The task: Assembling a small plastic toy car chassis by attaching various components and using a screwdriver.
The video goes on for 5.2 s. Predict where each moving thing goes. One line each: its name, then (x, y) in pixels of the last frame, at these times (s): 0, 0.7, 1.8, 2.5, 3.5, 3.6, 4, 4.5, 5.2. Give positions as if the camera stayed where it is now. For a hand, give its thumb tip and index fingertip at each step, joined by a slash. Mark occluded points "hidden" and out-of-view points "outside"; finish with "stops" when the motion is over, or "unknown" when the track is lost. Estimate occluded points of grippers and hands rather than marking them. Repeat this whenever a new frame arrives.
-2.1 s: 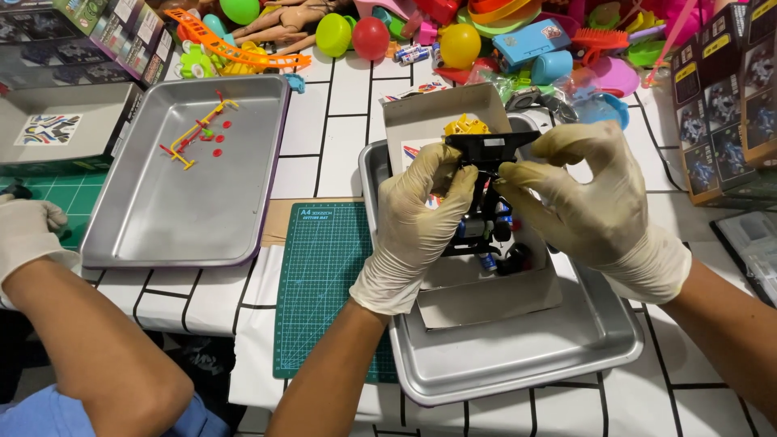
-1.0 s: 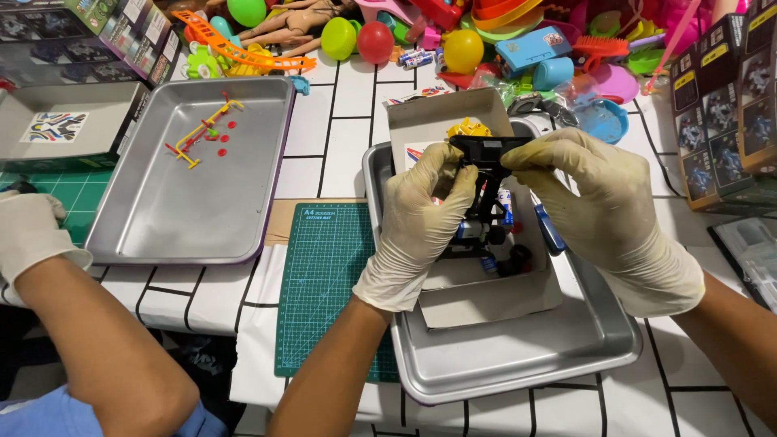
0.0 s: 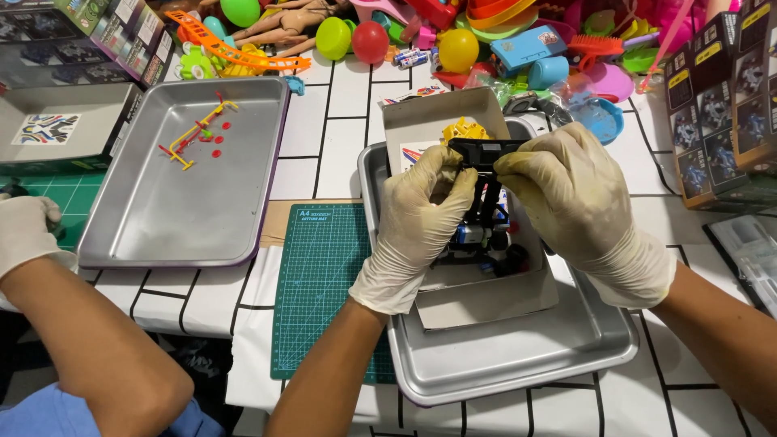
right hand: (505, 160)/(508, 157) (495, 169)/(498, 164) (504, 191)/(514, 122) (504, 189)/(513, 139) (516, 194)/(509, 140) (512, 198)/(510, 133) (507, 184)/(519, 150) stops

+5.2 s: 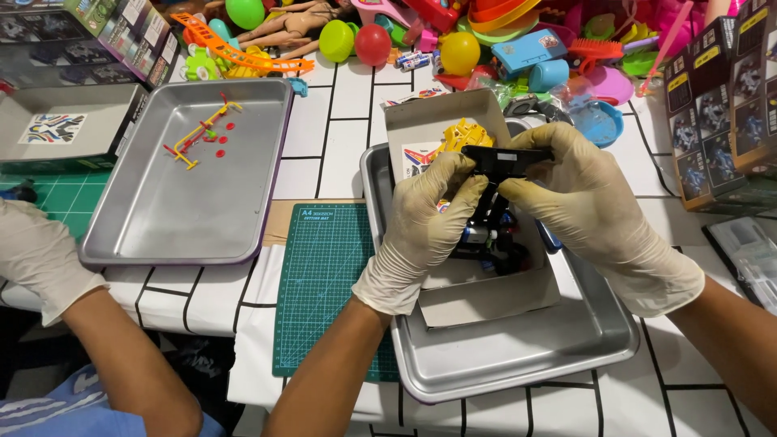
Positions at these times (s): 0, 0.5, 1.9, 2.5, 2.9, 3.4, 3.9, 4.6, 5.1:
black toy car chassis: (492, 205) (485, 198) (485, 204) (485, 204) (485, 205) (480, 206) (466, 197) (421, 167) (420, 173)
left hand: (480, 181)/(476, 175) (470, 172)/(464, 167) (478, 176)/(470, 174) (477, 177)/(473, 175) (477, 177)/(477, 173) (479, 178)/(484, 150) (459, 160)/(449, 159) (402, 137)/(396, 136) (406, 136)/(400, 133)
right hand: (505, 187)/(515, 151) (517, 191)/(510, 134) (500, 188)/(495, 141) (498, 178)/(497, 135) (497, 181)/(496, 139) (495, 186)/(490, 148) (514, 154)/(512, 124) (478, 215)/(474, 207) (488, 229)/(476, 215)

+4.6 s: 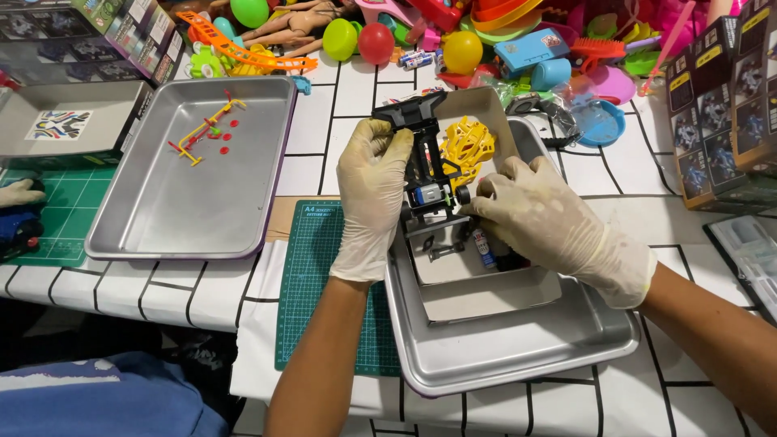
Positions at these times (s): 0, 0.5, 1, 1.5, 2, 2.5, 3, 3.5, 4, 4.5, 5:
black toy car chassis: (425, 164) (425, 169) (428, 168) (463, 193) (460, 193) (465, 198) (478, 197) (473, 199) (470, 202) (472, 206) (475, 207)
small black plastic cover piece: (466, 231) (467, 235) (498, 196) (508, 163) (516, 158) (494, 153) (494, 149) (494, 146) (490, 155) (483, 163) (483, 160)
left hand: (407, 133)/(401, 133) (411, 133)/(405, 130) (416, 134)/(407, 132) (458, 159)/(446, 149) (461, 155)/(438, 143) (464, 156)/(458, 132) (470, 169)/(465, 128) (459, 172)/(462, 136) (457, 173)/(460, 139) (463, 176)/(466, 143) (464, 178)/(472, 140)
right hand: (481, 212)/(477, 204) (492, 226)/(479, 212) (519, 209)/(512, 188) (513, 169)/(512, 139) (526, 159)/(516, 139) (505, 166)/(503, 140) (510, 160)/(509, 131) (510, 161)/(514, 133) (504, 164)/(508, 141) (494, 172)/(497, 152) (497, 170)/(500, 149)

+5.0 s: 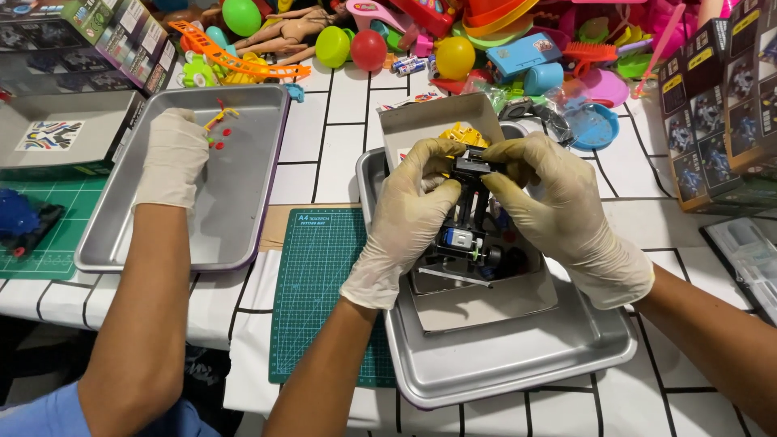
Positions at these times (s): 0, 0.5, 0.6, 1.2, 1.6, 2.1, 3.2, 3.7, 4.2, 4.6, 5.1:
left hand: (455, 185)/(463, 146) (456, 183)/(467, 148) (454, 183)/(466, 150) (455, 180)/(468, 148) (459, 172)/(467, 148) (456, 170)/(462, 147) (449, 168)/(452, 143) stops
right hand: (489, 176)/(491, 155) (492, 169)/(491, 152) (492, 173)/(493, 154) (485, 176)/(489, 154) (484, 182)/(489, 159) (489, 176)/(487, 154) (487, 177)/(485, 158) (517, 151)/(542, 121) (481, 149)/(480, 138) (479, 157)/(479, 147) (479, 164)/(480, 155)

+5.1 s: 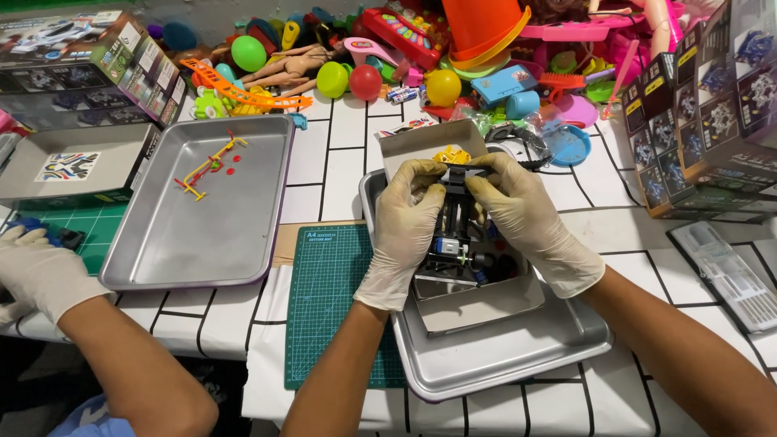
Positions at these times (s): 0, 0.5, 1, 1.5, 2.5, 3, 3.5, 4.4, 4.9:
left hand: (441, 185)/(439, 166) (438, 184)/(437, 163) (439, 185)/(440, 165) (438, 186)/(440, 167) (434, 180)/(438, 166) (439, 181)/(440, 169) (439, 180)/(423, 172) (447, 187)/(446, 193) (451, 185)/(449, 191)

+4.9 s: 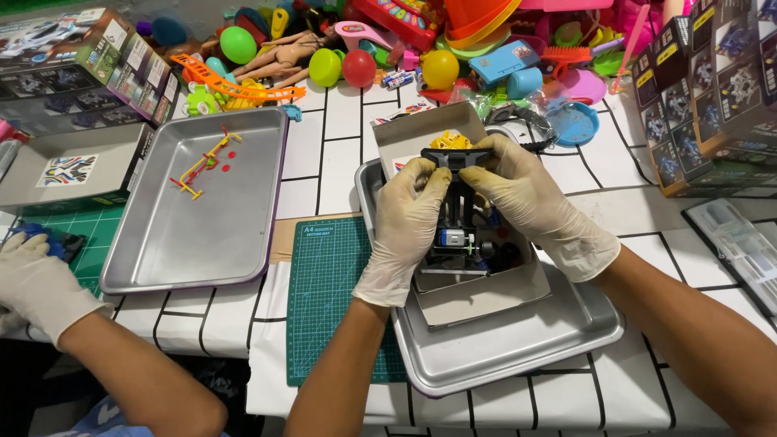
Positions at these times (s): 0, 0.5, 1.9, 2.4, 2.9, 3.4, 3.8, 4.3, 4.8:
black toy car chassis: (455, 210) (452, 205) (458, 201) (459, 202) (459, 203) (461, 201) (466, 194) stops
left hand: (447, 172)/(445, 178) (441, 168)/(438, 175) (450, 168)/(447, 181) (442, 169)/(445, 179) (442, 168)/(446, 172) (440, 172)/(447, 172) (455, 180)/(455, 168) (449, 172)/(446, 155) (449, 176)/(444, 155)
right hand: (460, 170)/(467, 160) (463, 167)/(465, 177) (464, 165)/(467, 174) (465, 166)/(468, 174) (463, 165)/(467, 176) (456, 164)/(462, 173) (465, 155)/(465, 164) (464, 158)/(473, 146) (469, 159)/(472, 139)

